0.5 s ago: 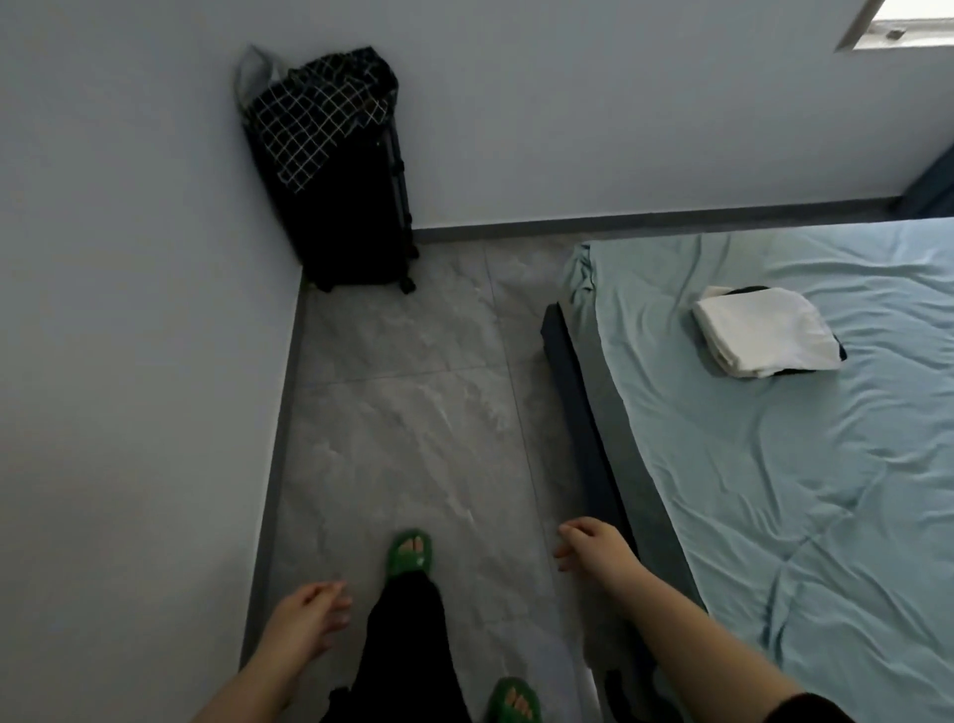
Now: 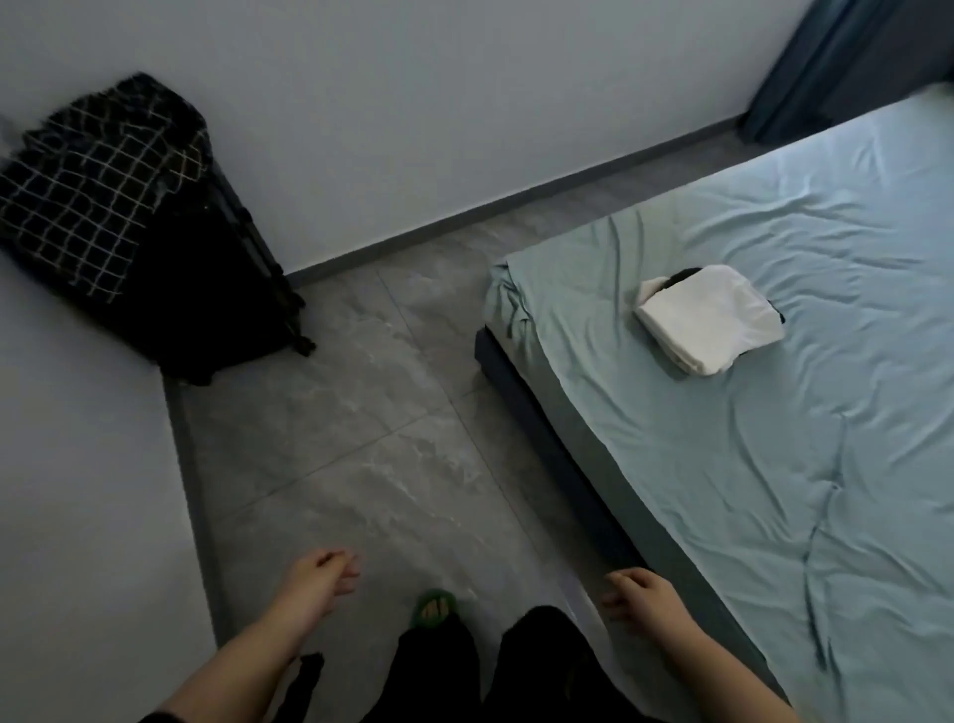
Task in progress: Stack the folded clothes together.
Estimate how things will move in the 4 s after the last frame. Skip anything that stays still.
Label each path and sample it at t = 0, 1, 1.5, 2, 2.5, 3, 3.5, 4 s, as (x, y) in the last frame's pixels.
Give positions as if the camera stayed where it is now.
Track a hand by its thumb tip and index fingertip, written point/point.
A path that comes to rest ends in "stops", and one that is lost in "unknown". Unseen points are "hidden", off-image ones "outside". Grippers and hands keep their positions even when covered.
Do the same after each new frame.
stack of folded clothes with white top: (710, 319) (710, 319) (710, 319) (702, 314) (666, 341) (675, 336) (780, 463) outside
left hand: (349, 555)/(357, 558) (545, 275)/(549, 280) (674, 276)/(673, 274) (681, 295)/(679, 263) (660, 317)/(648, 319) (681, 305)/(682, 301) (829, 427)/(823, 422) outside
right hand: (613, 580)/(607, 589) (653, 325)/(643, 334) (710, 321)/(710, 324) (713, 337)/(742, 346) (686, 347)/(683, 371) (694, 354)/(688, 376) (791, 509)/(790, 531) outside

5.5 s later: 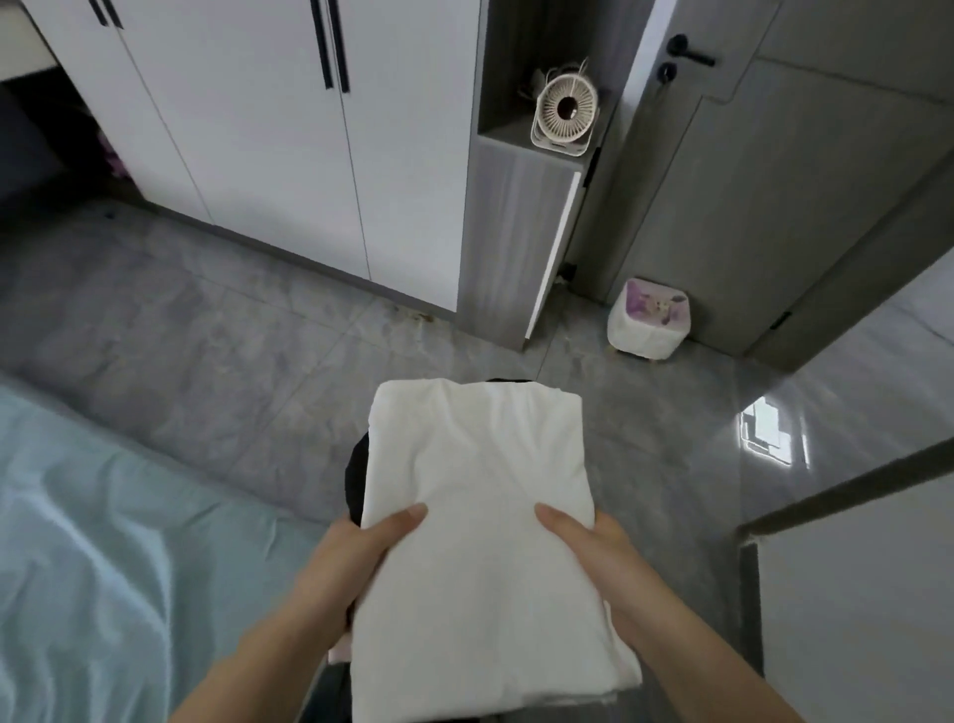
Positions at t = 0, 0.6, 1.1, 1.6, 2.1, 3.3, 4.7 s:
stack of folded clothes with white top: (481, 540) (373, 290) (283, 205) (143, 178) (15, 154) outside outside
left hand: (425, 520)/(412, 521) (328, 268)/(325, 299) (244, 193)/(241, 217) (98, 175)/(96, 191) outside outside outside
right hand: (536, 508)/(539, 501) (401, 264)/(405, 269) (292, 175)/(297, 188) (153, 157)/(160, 165) (19, 130)/(32, 144) outside outside

